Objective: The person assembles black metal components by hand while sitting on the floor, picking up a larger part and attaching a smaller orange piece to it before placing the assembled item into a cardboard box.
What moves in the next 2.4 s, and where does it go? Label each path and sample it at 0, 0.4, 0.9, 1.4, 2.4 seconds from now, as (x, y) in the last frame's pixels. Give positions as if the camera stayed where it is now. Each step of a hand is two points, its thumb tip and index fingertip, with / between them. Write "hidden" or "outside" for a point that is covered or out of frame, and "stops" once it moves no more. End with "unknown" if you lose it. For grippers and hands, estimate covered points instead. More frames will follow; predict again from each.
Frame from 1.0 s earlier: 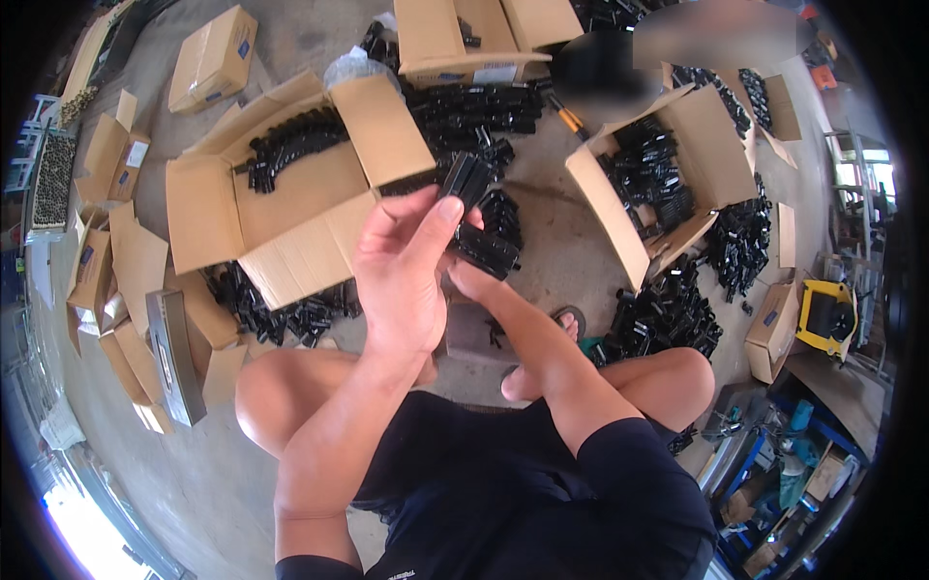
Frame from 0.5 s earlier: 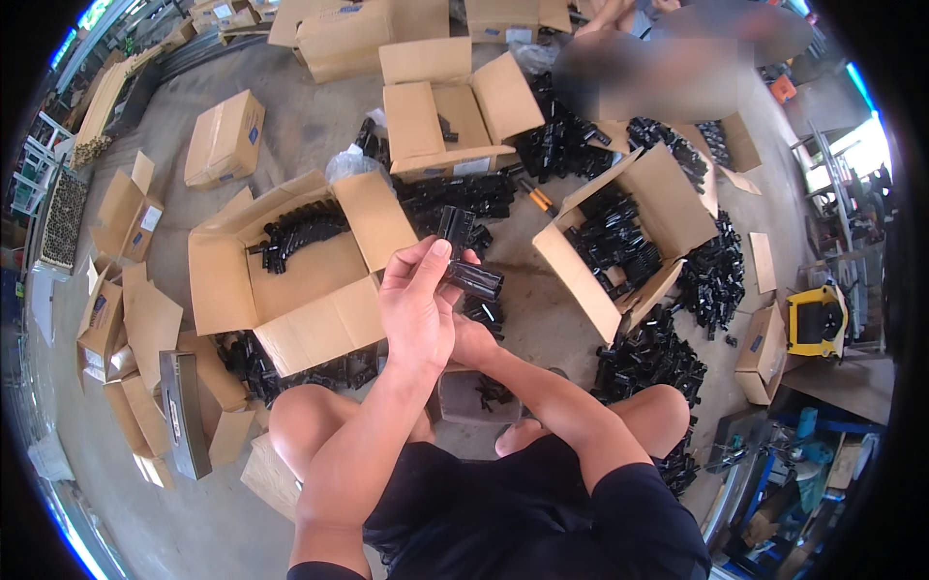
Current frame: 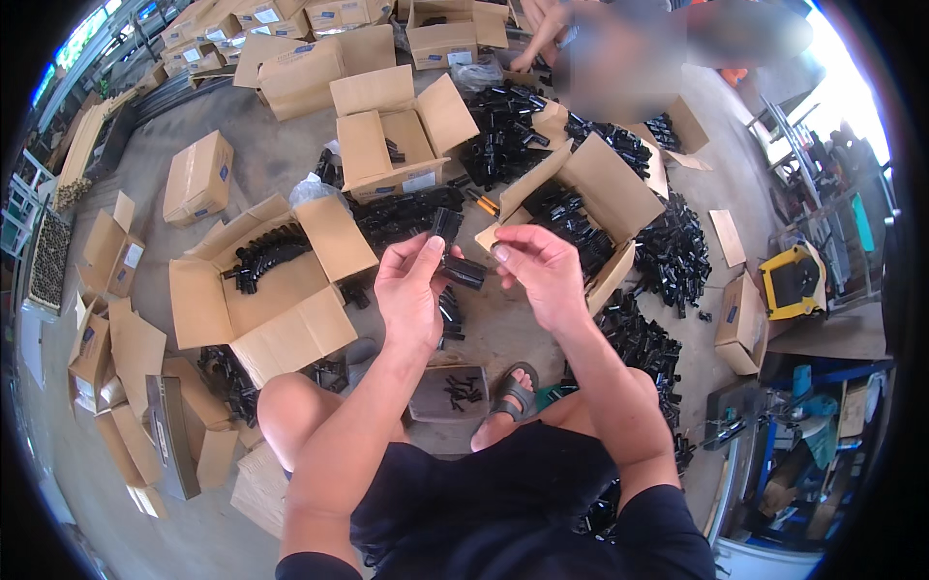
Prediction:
black metal elbow connector: (451, 251) (466, 255) (472, 252) (468, 256) (450, 260)
small metal fastener: (492, 252) (468, 254) hidden hidden hidden
left hand: (432, 243)/(427, 240) (453, 249)/(446, 245) (460, 248)/(451, 242) (461, 253)/(451, 247) (445, 260)/(439, 254)
right hand: (496, 251)/(494, 240) (479, 254)/(475, 248) (479, 250)/(473, 248) (474, 257)/(470, 253) (458, 266)/(456, 267)

